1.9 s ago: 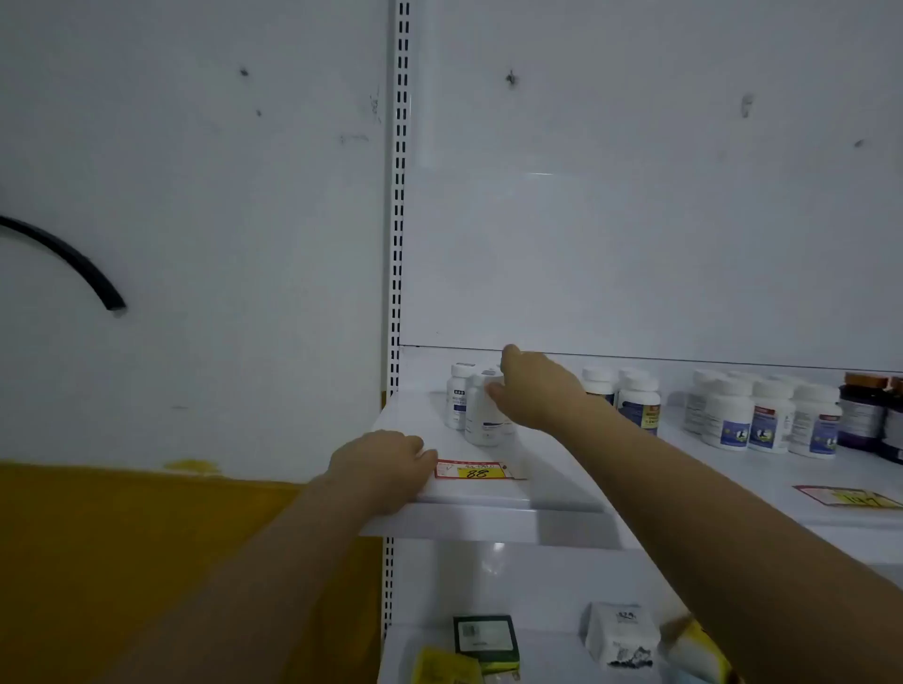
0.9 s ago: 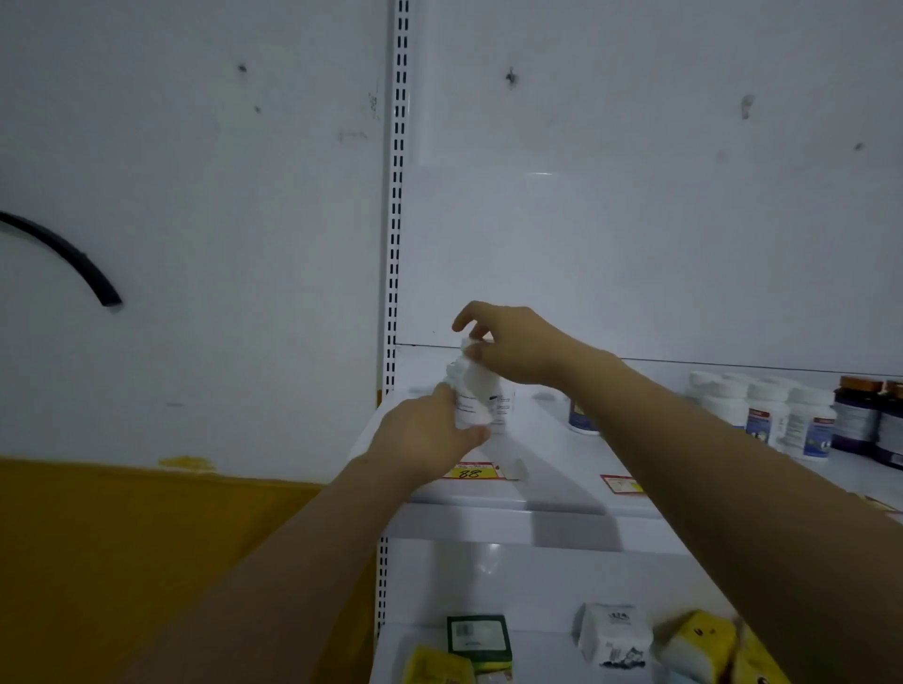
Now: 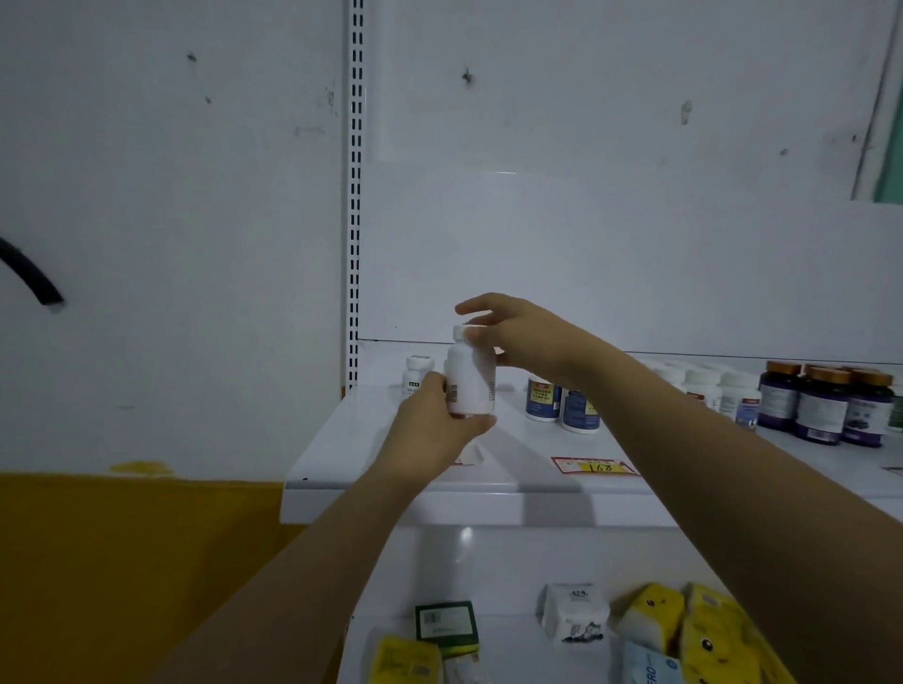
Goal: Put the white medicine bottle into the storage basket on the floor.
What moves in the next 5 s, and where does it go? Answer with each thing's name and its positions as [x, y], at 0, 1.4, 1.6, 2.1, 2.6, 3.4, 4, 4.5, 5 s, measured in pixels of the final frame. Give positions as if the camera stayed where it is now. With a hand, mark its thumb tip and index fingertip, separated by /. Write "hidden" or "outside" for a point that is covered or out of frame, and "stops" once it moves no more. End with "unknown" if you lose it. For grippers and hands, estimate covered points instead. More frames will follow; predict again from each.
small white medicine bottle: [470, 371] [471, 373] [453, 372] [491, 372] [370, 359] outside outside [21, 683] outside
left hand: [492, 407]/[464, 386] [489, 403]/[471, 381] [469, 407]/[446, 372] [506, 367]/[490, 383] [407, 379]/[370, 365] outside outside outside outside
right hand: [462, 328]/[452, 312] [466, 341]/[471, 324] [451, 374]/[447, 326] [481, 322]/[483, 342] [355, 324]/[364, 316] outside outside [11, 676]/[26, 656] outside

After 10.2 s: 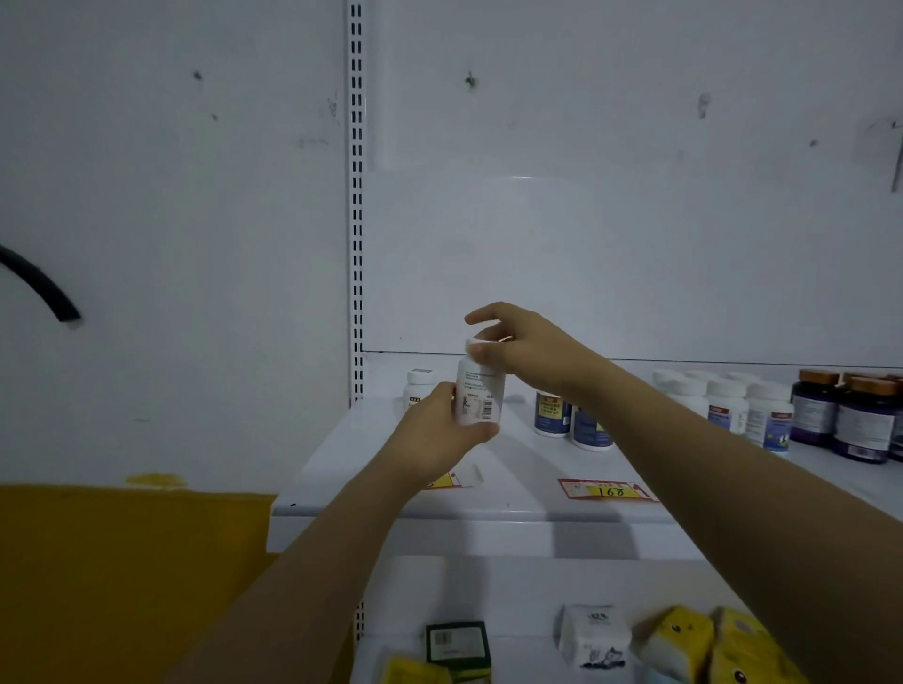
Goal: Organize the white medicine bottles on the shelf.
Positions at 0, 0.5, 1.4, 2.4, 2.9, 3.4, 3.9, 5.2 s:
small white medicine bottle: [480, 385] [475, 383] [495, 382] [497, 381] [496, 381] [497, 386] [475, 376] [473, 366]
left hand: [499, 415]/[477, 390] [506, 421]/[476, 391] [518, 424]/[500, 395] [524, 421]/[488, 392] [523, 425]/[501, 398] [516, 426]/[501, 396] [480, 405]/[468, 353] [449, 405]/[424, 380]
right hand: [471, 340]/[462, 318] [464, 337]/[475, 319] [484, 336]/[471, 342] [498, 336]/[479, 344] [499, 337]/[488, 331] [497, 346]/[484, 341] [486, 401]/[481, 351] [460, 341]/[465, 333]

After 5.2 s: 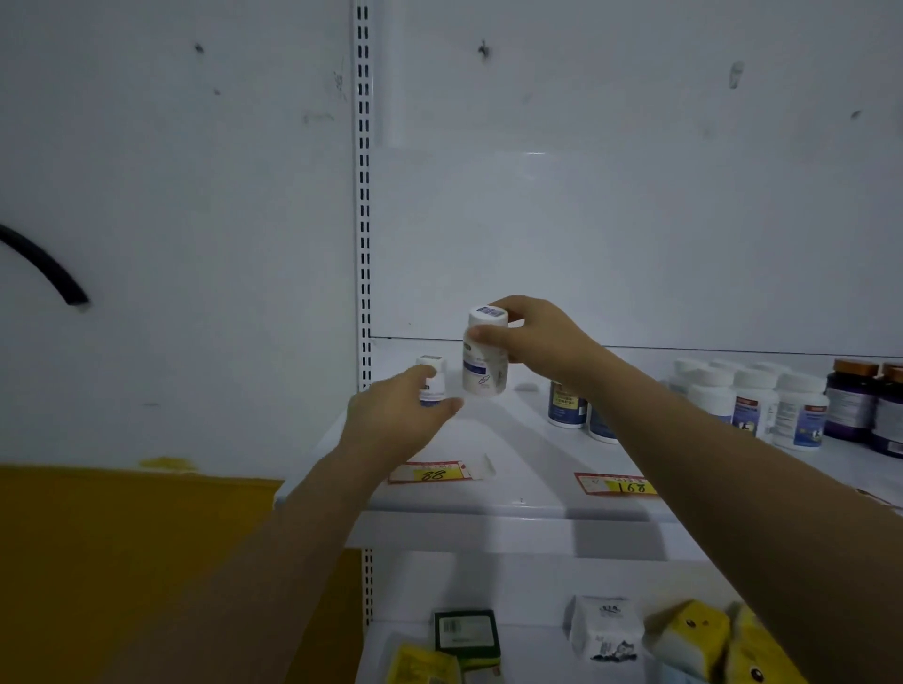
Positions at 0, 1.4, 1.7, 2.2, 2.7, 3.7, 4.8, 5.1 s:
small white medicine bottle: [485, 353] [474, 401] stops
small white medicine bottle: [432, 382] [406, 393] [396, 364] [444, 334] [522, 362] [506, 368] [530, 376] [517, 372]
left hand: [459, 394]/[433, 367] [380, 437]/[389, 445] [400, 423]/[387, 399] [487, 366]/[458, 345] [552, 392]/[516, 363] [547, 396]/[506, 366] [543, 414]/[528, 385] [543, 407]/[500, 371]
right hand: [472, 326]/[477, 317] [408, 367]/[441, 366] [408, 332]/[426, 322] [447, 293]/[457, 287] [516, 304]/[506, 300] [500, 321]/[500, 311] [520, 327]/[508, 325] [510, 338]/[505, 324]

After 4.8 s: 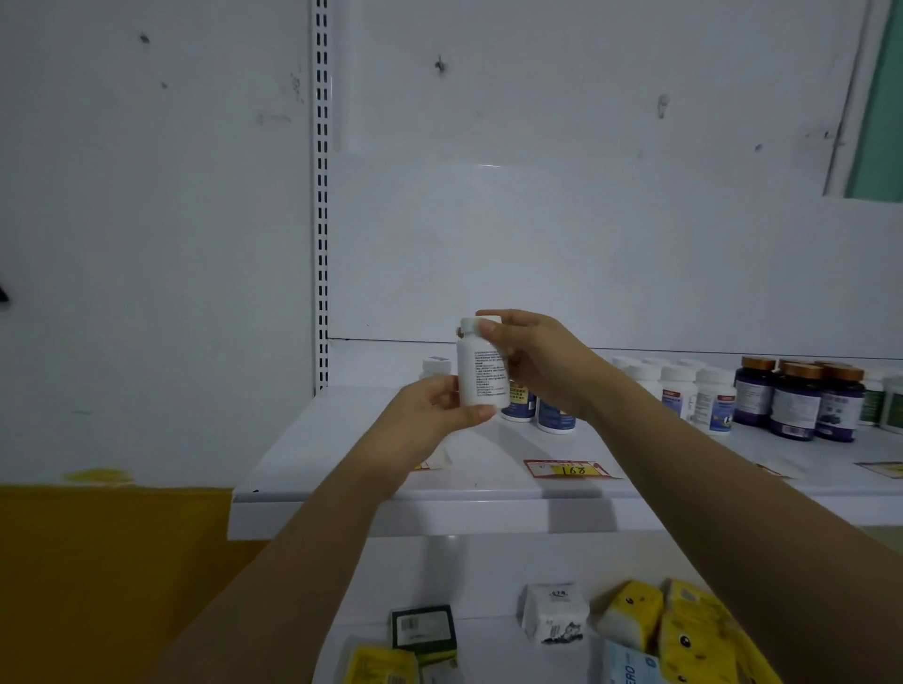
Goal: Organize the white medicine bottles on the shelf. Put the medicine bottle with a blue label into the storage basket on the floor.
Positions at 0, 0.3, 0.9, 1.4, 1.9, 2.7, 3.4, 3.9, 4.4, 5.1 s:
small white medicine bottle: [483, 367] [470, 363] [456, 351] [491, 328] [480, 335] [383, 366] [400, 391] stops
left hand: [495, 404]/[482, 379] [495, 398]/[456, 367] [457, 379]/[455, 322] [518, 318]/[473, 315] [497, 352]/[449, 326] [357, 411]/[341, 394] [342, 432]/[337, 461] [366, 406]/[361, 413] [545, 396]/[537, 404] [544, 419]/[531, 430]
right hand: [474, 325]/[464, 324] [465, 335]/[460, 323] [449, 382]/[455, 323] [476, 272]/[476, 298] [472, 301]/[471, 307] [373, 341]/[371, 319] [391, 362]/[394, 349] [424, 350]/[429, 335] [580, 356]/[575, 334] [550, 365]/[563, 359]

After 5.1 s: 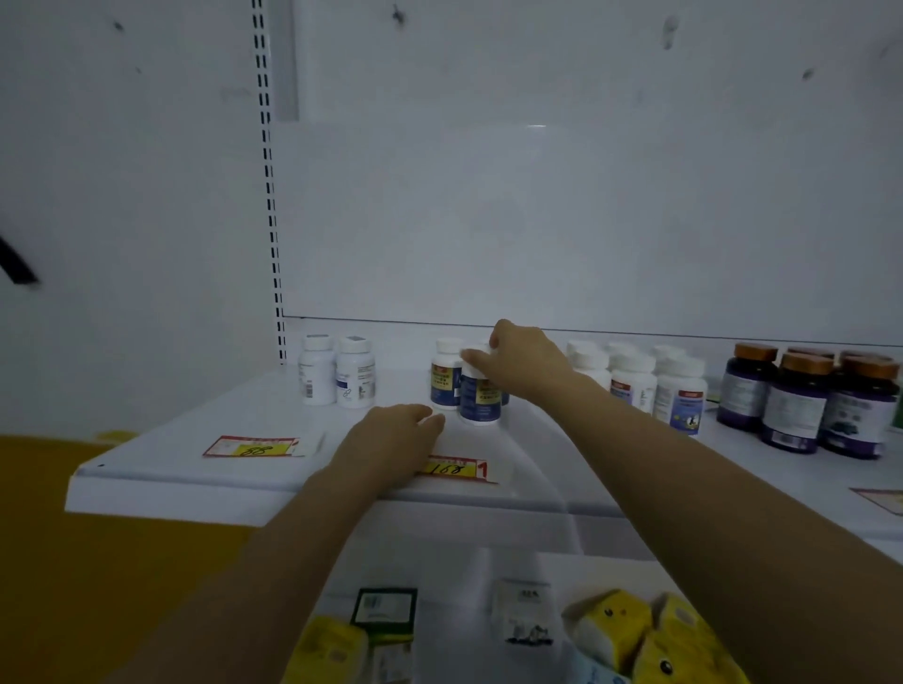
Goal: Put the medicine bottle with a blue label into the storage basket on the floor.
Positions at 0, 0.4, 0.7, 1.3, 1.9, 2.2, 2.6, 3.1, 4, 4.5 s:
medicine bottle with blue and gold label: [480, 386] [474, 358] [474, 331] [503, 328] [503, 326] [503, 330] [516, 329] [484, 319] outside outside
left hand: [437, 409]/[437, 419] [472, 397]/[454, 384] [498, 368]/[470, 352] [537, 361]/[486, 332] [537, 358]/[490, 322] [537, 359]/[495, 332] [547, 357]/[504, 317] [516, 349]/[466, 307] outside outside
right hand: [464, 349]/[492, 342] [463, 312]/[483, 311] [472, 280]/[484, 280] [482, 278]/[497, 271] [498, 280]/[502, 257] [493, 284]/[489, 267] [529, 282]/[504, 275] [478, 277]/[461, 272] outside outside

